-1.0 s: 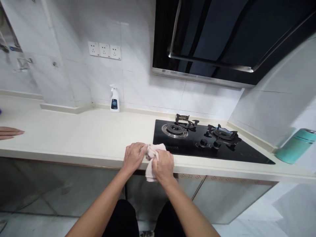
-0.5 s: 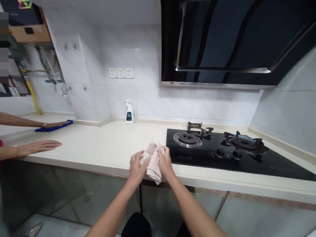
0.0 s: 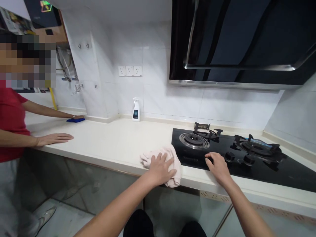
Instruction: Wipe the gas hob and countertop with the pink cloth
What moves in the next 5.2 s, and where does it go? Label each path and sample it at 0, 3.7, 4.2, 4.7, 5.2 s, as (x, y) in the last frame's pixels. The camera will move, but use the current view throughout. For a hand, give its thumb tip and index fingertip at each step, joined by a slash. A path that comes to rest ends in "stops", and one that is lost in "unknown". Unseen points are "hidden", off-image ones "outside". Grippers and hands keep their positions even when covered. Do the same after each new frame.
pink cloth: (161, 165) (142, 149) (130, 166) (105, 161) (160, 172)
left hand: (174, 170)/(173, 159) (151, 148)/(148, 141) (136, 170)/(137, 155) (106, 173)/(110, 152) (162, 187)/(164, 165)

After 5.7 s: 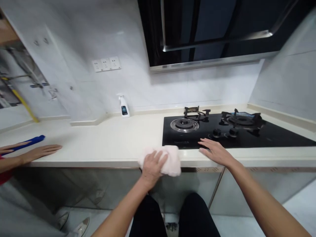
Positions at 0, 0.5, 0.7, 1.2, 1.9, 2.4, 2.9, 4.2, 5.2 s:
pink cloth: (164, 161) (129, 157) (156, 158) (192, 159) (126, 163) (114, 164) (179, 160) (243, 161) (210, 153)
left hand: (166, 170)/(167, 156) (134, 164)/(131, 153) (157, 167)/(157, 154) (195, 163)/(198, 157) (129, 171)/(126, 159) (122, 172)/(117, 159) (185, 171)/(183, 157) (160, 149)/(159, 148) (163, 150)/(161, 149)
right hand: (200, 150)/(197, 144) (201, 145)/(197, 143) (202, 144)/(197, 143) (205, 143)/(199, 145) (206, 148)/(202, 146) (204, 149)/(201, 147) (203, 145)/(200, 145) (244, 154)/(240, 151) (193, 141)/(192, 141)

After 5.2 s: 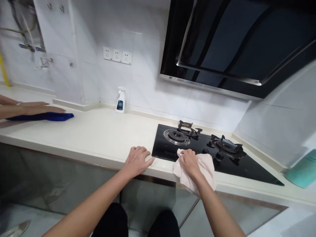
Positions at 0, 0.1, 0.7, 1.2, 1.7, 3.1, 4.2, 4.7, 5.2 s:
pink cloth: (196, 171) (191, 167) (181, 158) (156, 165) (160, 168) (155, 176) (183, 181) (151, 171) (211, 183)
left hand: (153, 158)/(151, 156) (153, 158)/(151, 157) (149, 153)/(150, 150) (145, 149)/(146, 147) (142, 147)/(145, 149) (144, 150)/(145, 153) (151, 153)/(148, 154) (143, 151)/(144, 152) (145, 150)/(145, 150)
right hand: (182, 156)/(182, 155) (178, 151)/(177, 151) (170, 150)/(176, 146) (145, 163)/(145, 155) (139, 176)/(143, 161) (147, 180)/(143, 163) (174, 182)/(174, 169) (140, 180)/(142, 162) (204, 187)/(206, 171)

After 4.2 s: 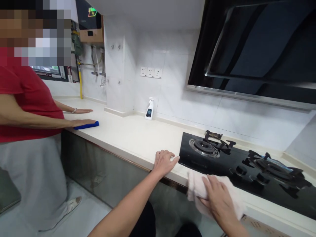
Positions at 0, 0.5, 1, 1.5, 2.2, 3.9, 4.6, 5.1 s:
pink cloth: (212, 195) (178, 175) (250, 206) (211, 187) outside (232, 158) (215, 169) (226, 180)
left hand: (178, 158)/(175, 158) (171, 155)/(171, 155) (173, 154)/(172, 154) (187, 161)/(185, 157) (193, 167)/(192, 162) (192, 167)/(193, 161) (193, 163)/(190, 158) (194, 163)/(191, 159)
right hand: (202, 193)/(202, 179) (168, 182)/(170, 165) (240, 209)/(243, 190) (199, 188)/(205, 174) outside (222, 158)/(227, 154) (210, 172)/(212, 164) unknown

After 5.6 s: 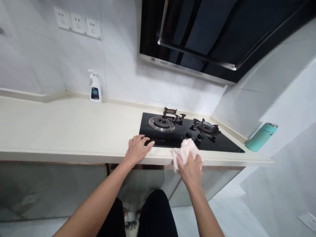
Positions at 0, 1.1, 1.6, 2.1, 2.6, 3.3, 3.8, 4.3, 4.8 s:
pink cloth: (186, 155) (166, 156) (116, 159) (51, 158) (98, 163) (40, 157) (85, 122) (130, 122) (108, 148)
left hand: (152, 142)/(150, 140) (181, 169)/(181, 153) (129, 170)/(130, 151) (62, 170)/(64, 146) (113, 167)/(113, 150) (70, 152)/(62, 143) (105, 119)/(97, 116) (143, 120)/(141, 119) (111, 158)/(115, 143)
right hand: (180, 156)/(189, 152) (188, 144)/(185, 145) (187, 146)/(185, 147) (186, 147)/(185, 148) (155, 143)/(155, 140) (148, 149)/(146, 144) (147, 147)/(145, 142) stops

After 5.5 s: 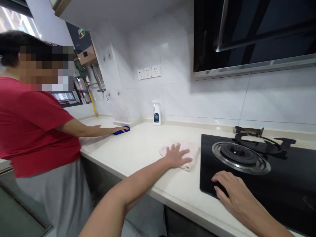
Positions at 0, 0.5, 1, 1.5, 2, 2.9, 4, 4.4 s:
pink cloth: (181, 155) (159, 182) (123, 167) (172, 191) (207, 202) outside outside (272, 182)
left hand: (193, 161)/(189, 151) (159, 200)/(163, 172) (121, 183)/(125, 158) (167, 211)/(172, 182) (197, 217)/(202, 196) (175, 174)/(173, 166) (176, 176)/(174, 173) (174, 177)/(174, 174)
right hand: (216, 187)/(211, 183) (218, 191)/(213, 183) (217, 190)/(212, 183) (223, 187)/(217, 182) (179, 228)/(187, 192) outside outside (266, 182)/(265, 171)

